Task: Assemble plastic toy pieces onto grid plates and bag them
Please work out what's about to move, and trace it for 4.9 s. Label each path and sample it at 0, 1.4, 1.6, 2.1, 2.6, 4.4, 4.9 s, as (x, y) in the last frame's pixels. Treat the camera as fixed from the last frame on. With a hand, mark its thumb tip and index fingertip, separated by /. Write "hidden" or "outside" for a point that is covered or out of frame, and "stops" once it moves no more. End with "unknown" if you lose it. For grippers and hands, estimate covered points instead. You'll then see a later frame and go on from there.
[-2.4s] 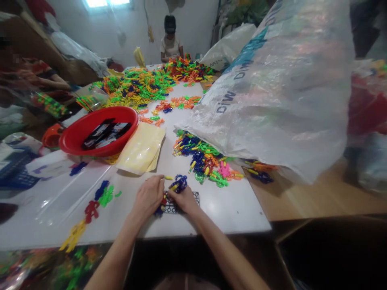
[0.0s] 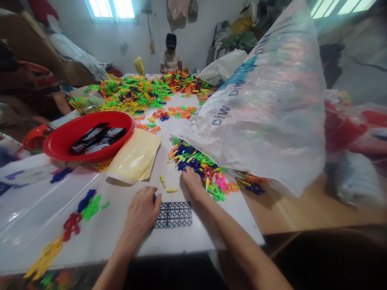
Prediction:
blue toy figure with yellow pegs: hidden (186, 195) (188, 194) (187, 208) (161, 206) (157, 206) (157, 206)
left hand: (159, 194)/(158, 190) (164, 187)/(162, 186) (166, 184)/(162, 180) (164, 190)/(166, 184) (169, 205)/(163, 187) unknown
right hand: (186, 177)/(183, 176) (180, 208)/(179, 206) (176, 208)/(177, 208) (170, 214)/(171, 211) (168, 217)/(163, 214) unknown

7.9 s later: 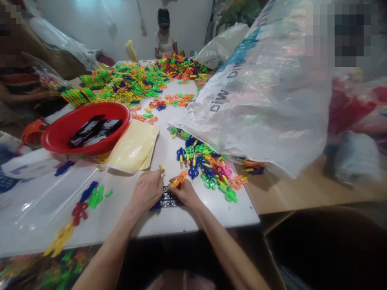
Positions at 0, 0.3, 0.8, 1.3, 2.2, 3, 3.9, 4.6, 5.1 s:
orange toy figure with yellow pegs: (178, 180) hidden hidden hidden hidden hidden hidden hidden (147, 190)
blue toy figure with yellow pegs: (181, 155) (181, 155) (172, 158) (176, 191) hidden hidden hidden hidden hidden
blue toy figure with yellow pegs: hidden hidden hidden (191, 170) (166, 163) stops
green toy figure with yellow pegs: hidden hidden hidden hidden (177, 157) (168, 196) (166, 203) stops
red toy figure: hidden hidden hidden hidden hidden hidden hidden (181, 160) (170, 155)
left hand: (162, 175)/(165, 169) (169, 177)/(169, 174) (163, 173)/(164, 175) (163, 180)/(167, 179) (158, 177)/(162, 179) (167, 180)/(164, 173) (174, 192)/(172, 184) (168, 193)/(166, 181) (97, 165)/(94, 167)
right hand: (170, 186)/(169, 181) (165, 188)/(160, 183) (180, 162)/(177, 160) (171, 199)/(170, 190) (185, 161)/(183, 161) (160, 199)/(163, 195) (179, 162)/(176, 161) (180, 166)/(180, 158) unknown

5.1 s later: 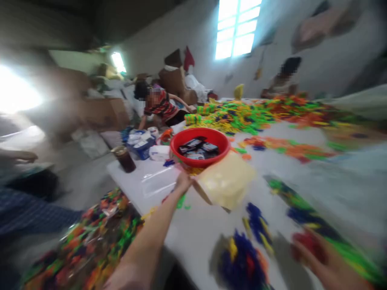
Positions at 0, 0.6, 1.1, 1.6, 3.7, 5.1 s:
red toy figure: (285, 225) (285, 206) (352, 262) outside outside outside
small yellow peg: hidden (232, 206) (297, 263) (311, 280) outside outside
left hand: (192, 178)/(189, 177) (241, 210)/(243, 204) (313, 278)/(295, 260) outside/(314, 284) outside outside

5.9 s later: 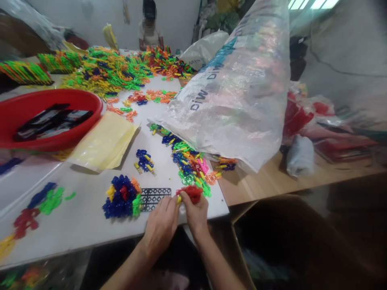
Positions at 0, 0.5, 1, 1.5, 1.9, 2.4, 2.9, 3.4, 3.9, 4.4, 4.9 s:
red toy figure: (190, 194) (188, 194) (180, 186) (182, 193) (187, 196) (191, 205) (190, 208) (189, 201) (173, 191) (176, 186) (151, 194)
small yellow peg: (179, 199) (178, 203) (175, 195) (178, 206) (179, 211) (176, 216) (176, 218) (176, 208) (175, 199) (169, 192) hidden
left hand: (177, 205)/(180, 202) (181, 207)/(175, 207) (179, 200)/(173, 191) (182, 213)/(180, 208) (183, 215)/(182, 205) (178, 216)/(180, 200) (176, 217)/(178, 195) (181, 206)/(184, 185) (182, 202)/(181, 192) (155, 200)/(151, 180) (153, 192)/(146, 177)

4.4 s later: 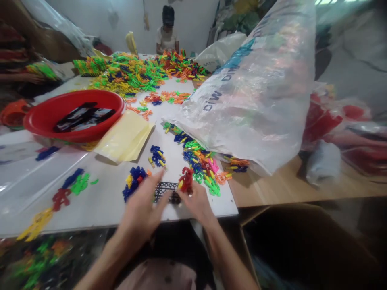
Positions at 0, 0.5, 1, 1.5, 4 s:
blue toy figure with yellow pegs: (158, 158) (158, 158) (156, 157) (167, 170) hidden
red toy figure: (186, 180) (163, 187) hidden hidden hidden
left hand: (169, 189)/(165, 171) (165, 183)/(160, 170) (151, 176)/(153, 174) (154, 170)/(155, 164) unknown
right hand: (175, 190)/(175, 189) (159, 194)/(156, 190) (163, 165)/(163, 159) (158, 180)/(157, 178) (165, 183)/(166, 180)

